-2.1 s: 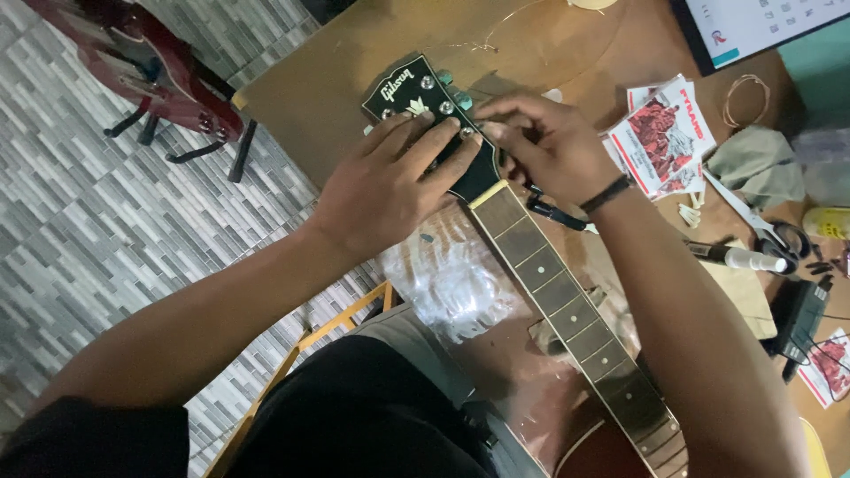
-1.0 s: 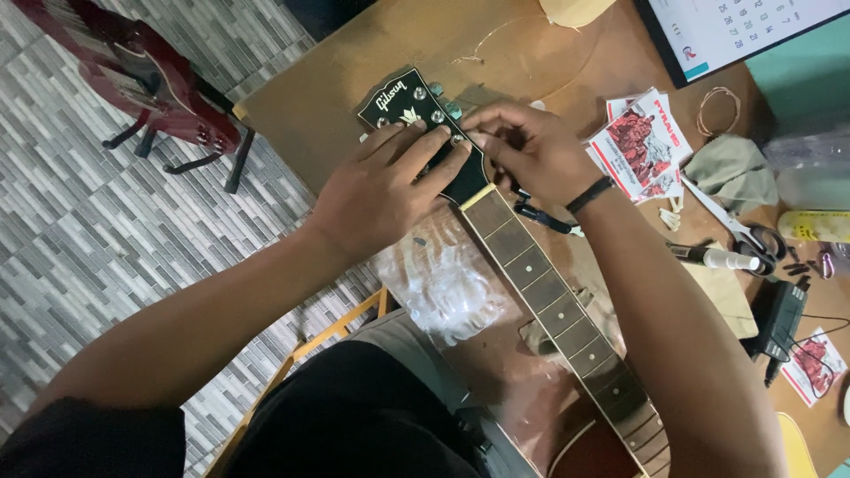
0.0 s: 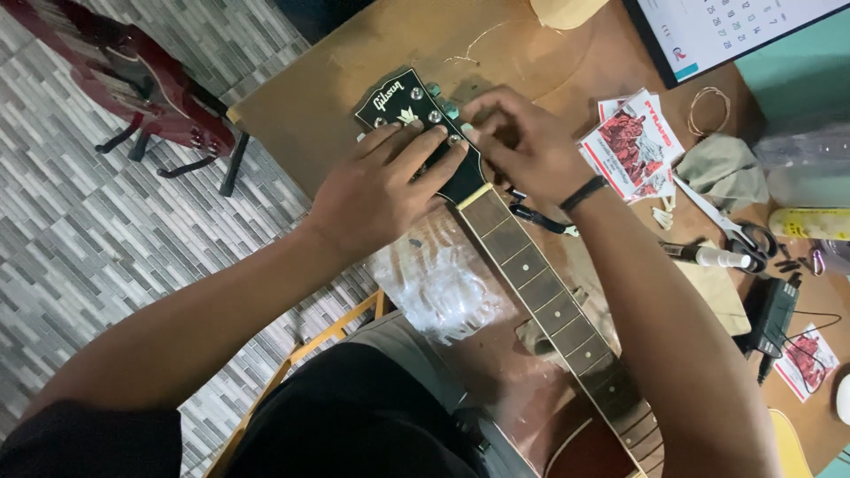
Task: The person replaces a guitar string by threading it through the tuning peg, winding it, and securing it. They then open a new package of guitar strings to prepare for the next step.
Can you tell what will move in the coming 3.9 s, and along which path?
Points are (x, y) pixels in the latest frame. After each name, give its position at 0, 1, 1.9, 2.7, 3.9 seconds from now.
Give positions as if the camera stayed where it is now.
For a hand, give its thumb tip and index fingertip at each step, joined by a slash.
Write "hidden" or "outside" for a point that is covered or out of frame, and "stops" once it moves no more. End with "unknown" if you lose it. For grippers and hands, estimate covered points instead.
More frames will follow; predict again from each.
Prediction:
left hand: (437, 202)/(458, 149) (442, 189)/(474, 166) (491, 309)/(531, 245) (511, 340)/(554, 275) (473, 234)/(479, 149)
right hand: (473, 137)/(467, 117) (467, 131)/(483, 158) (468, 128)/(476, 150) (463, 117)/(493, 154) (484, 141)/(475, 117)

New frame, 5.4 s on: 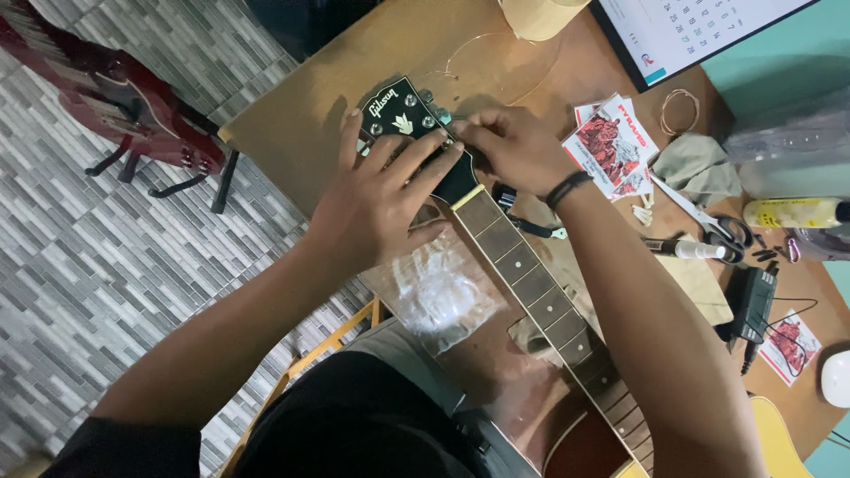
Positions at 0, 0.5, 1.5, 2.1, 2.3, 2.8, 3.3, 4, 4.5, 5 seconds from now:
pale green tuning peg: (456, 129) (458, 128) (462, 124) (463, 129) (462, 124) (467, 131) (475, 132) (630, 292) stops
left hand: (451, 227)/(455, 149) (443, 230)/(457, 150) (450, 243)/(464, 152) (458, 246)/(463, 151) (451, 252)/(465, 152) (450, 251)/(466, 148) (470, 259)/(503, 196) (604, 448)/(654, 389) outside/(676, 443) (616, 454)/(631, 383)
right hand: (453, 123)/(466, 154) (458, 127)/(470, 146) (463, 116)/(488, 147) (468, 131)/(473, 142) (465, 116)/(459, 141) (474, 135)/(465, 131) (481, 127)/(493, 157) outside/(688, 448) outside outside

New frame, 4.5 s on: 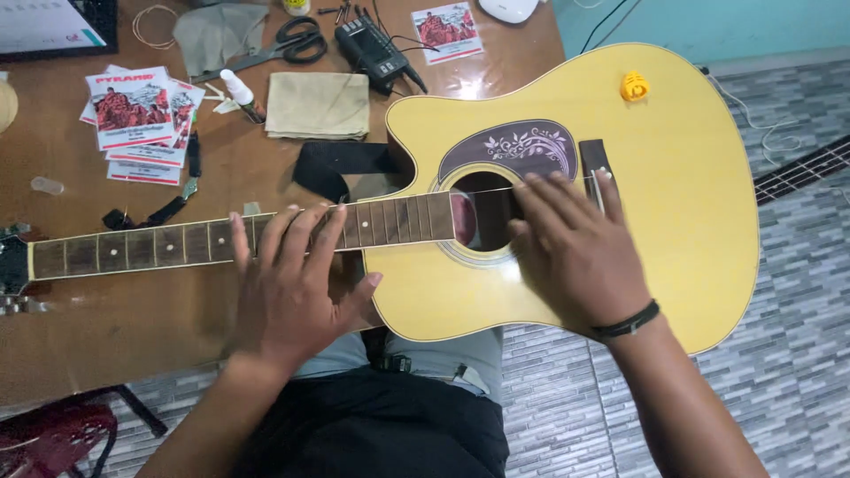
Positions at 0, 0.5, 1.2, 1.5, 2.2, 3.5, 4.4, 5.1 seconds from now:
pale green tuning peg: (19, 230) (19, 230) (19, 230) (19, 230) outside outside outside outside
left hand: (376, 279)/(341, 211) (299, 272)/(261, 222) (141, 298)/(62, 250) (100, 300)/outside (56, 296)/outside (71, 297)/outside (89, 301)/(12, 248) (99, 295)/(17, 239)
right hand: (516, 226)/(516, 188) (476, 207)/(475, 191) (253, 274)/(235, 235) (77, 215)/(77, 200) (10, 220)/outside (50, 224)/(60, 229) (26, 231)/(39, 230) (22, 219)/(74, 221)

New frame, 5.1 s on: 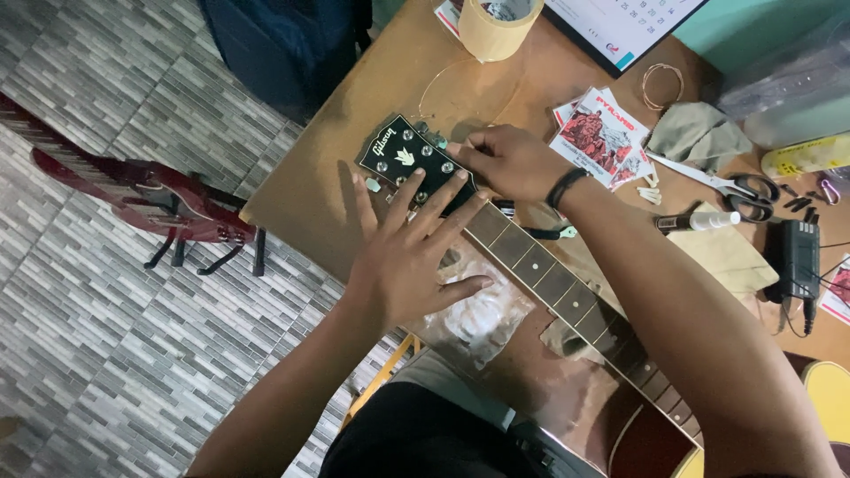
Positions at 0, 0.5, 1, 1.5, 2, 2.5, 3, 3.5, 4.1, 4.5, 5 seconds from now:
left hand: (483, 279)/(484, 194) (515, 276)/(502, 206) (550, 338)/(544, 261) (509, 309)/(503, 242) (492, 274)/(459, 188) (481, 270)/(479, 188) (485, 278)/(473, 190) (481, 280)/(472, 193) (507, 306)/(505, 226) (489, 294)/(478, 207) (465, 242)/(478, 199)
right hand: (457, 149)/(472, 173) (551, 249)/(548, 247) (593, 307)/(585, 288) (583, 290)/(590, 257) (521, 200)/(522, 189) (466, 155)/(469, 176) (473, 166)/(481, 188) (527, 227)/(523, 227) (542, 233)/(538, 237) (537, 250)/(539, 239) (471, 163)/(470, 161)

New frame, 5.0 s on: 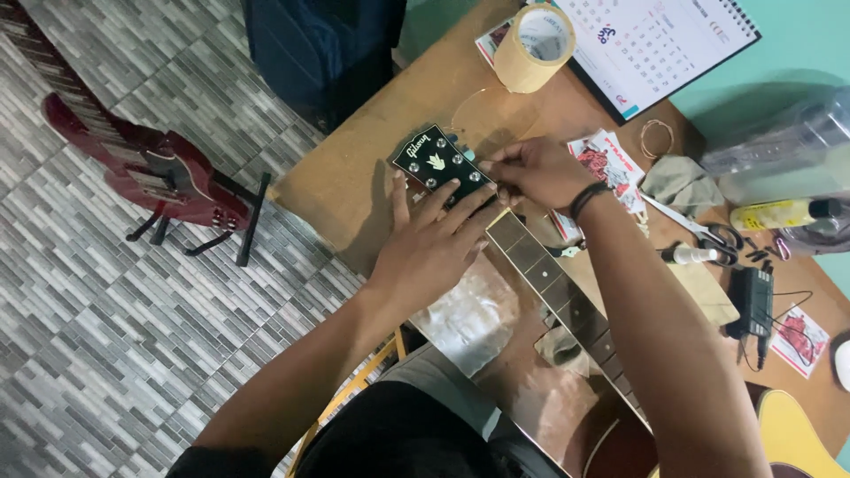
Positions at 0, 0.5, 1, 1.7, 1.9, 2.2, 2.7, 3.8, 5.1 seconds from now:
thin metal guitar string: (467, 98) (467, 98) (553, 210) (707, 272) (664, 222) (615, 177) (563, 130) (508, 127) (483, 142)
red and white string packet: (604, 163) (604, 163) (604, 163) (604, 163) (604, 163) (604, 163) (592, 174) (679, 180) (672, 156)
left hand: (483, 239)/(500, 202) (496, 226)/(501, 177) (551, 208)/(538, 201) (654, 228)/(652, 216) (616, 186)/(634, 162) (607, 177)/(604, 152) (564, 176)/(568, 140) (527, 124)/(501, 125) (488, 169)/(469, 181)
right hand: (492, 171)/(489, 171) (497, 171)/(487, 168) (583, 227)/(582, 212) (808, 368)/(809, 366) (767, 324)/(779, 323) (670, 213)/(682, 210) (613, 183)/(629, 165) (703, 178)/(714, 183) (553, 209)/(551, 204)

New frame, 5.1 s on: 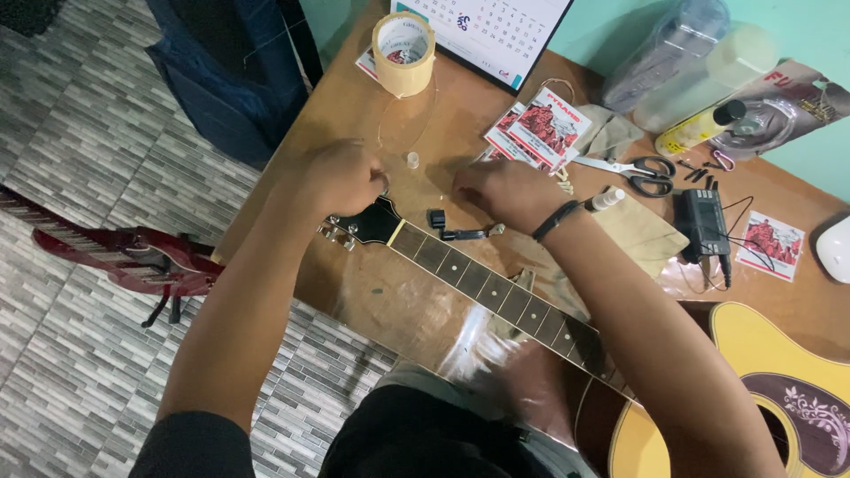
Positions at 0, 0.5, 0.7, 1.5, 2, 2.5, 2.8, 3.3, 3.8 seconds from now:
thin metal guitar string: (388, 153) (428, 98) (419, 83) (306, 1) (334, 81) (323, 57) (327, 56) (327, 60) (432, 110)
red and white string packet: (550, 127) (550, 127) (550, 127) (550, 127) (550, 127) (550, 127) (550, 127) (538, 112) (527, 140)
left hand: (385, 179)/(376, 194) (387, 99)/(405, 122) (366, 70)/(394, 98) (246, 10)/(248, 18) (335, 88)/(330, 80) (331, 89)/(337, 86) (333, 93)/(340, 85) (334, 111)/(335, 94) (447, 113)/(444, 122)
right hand: (463, 195)/(462, 190) (454, 86)/(453, 86) (450, 53)/(448, 55) outside (437, 82)/(431, 79) (427, 102)/(418, 96) (468, 82)/(453, 78) (526, 171)/(535, 119) (568, 125)/(573, 123)

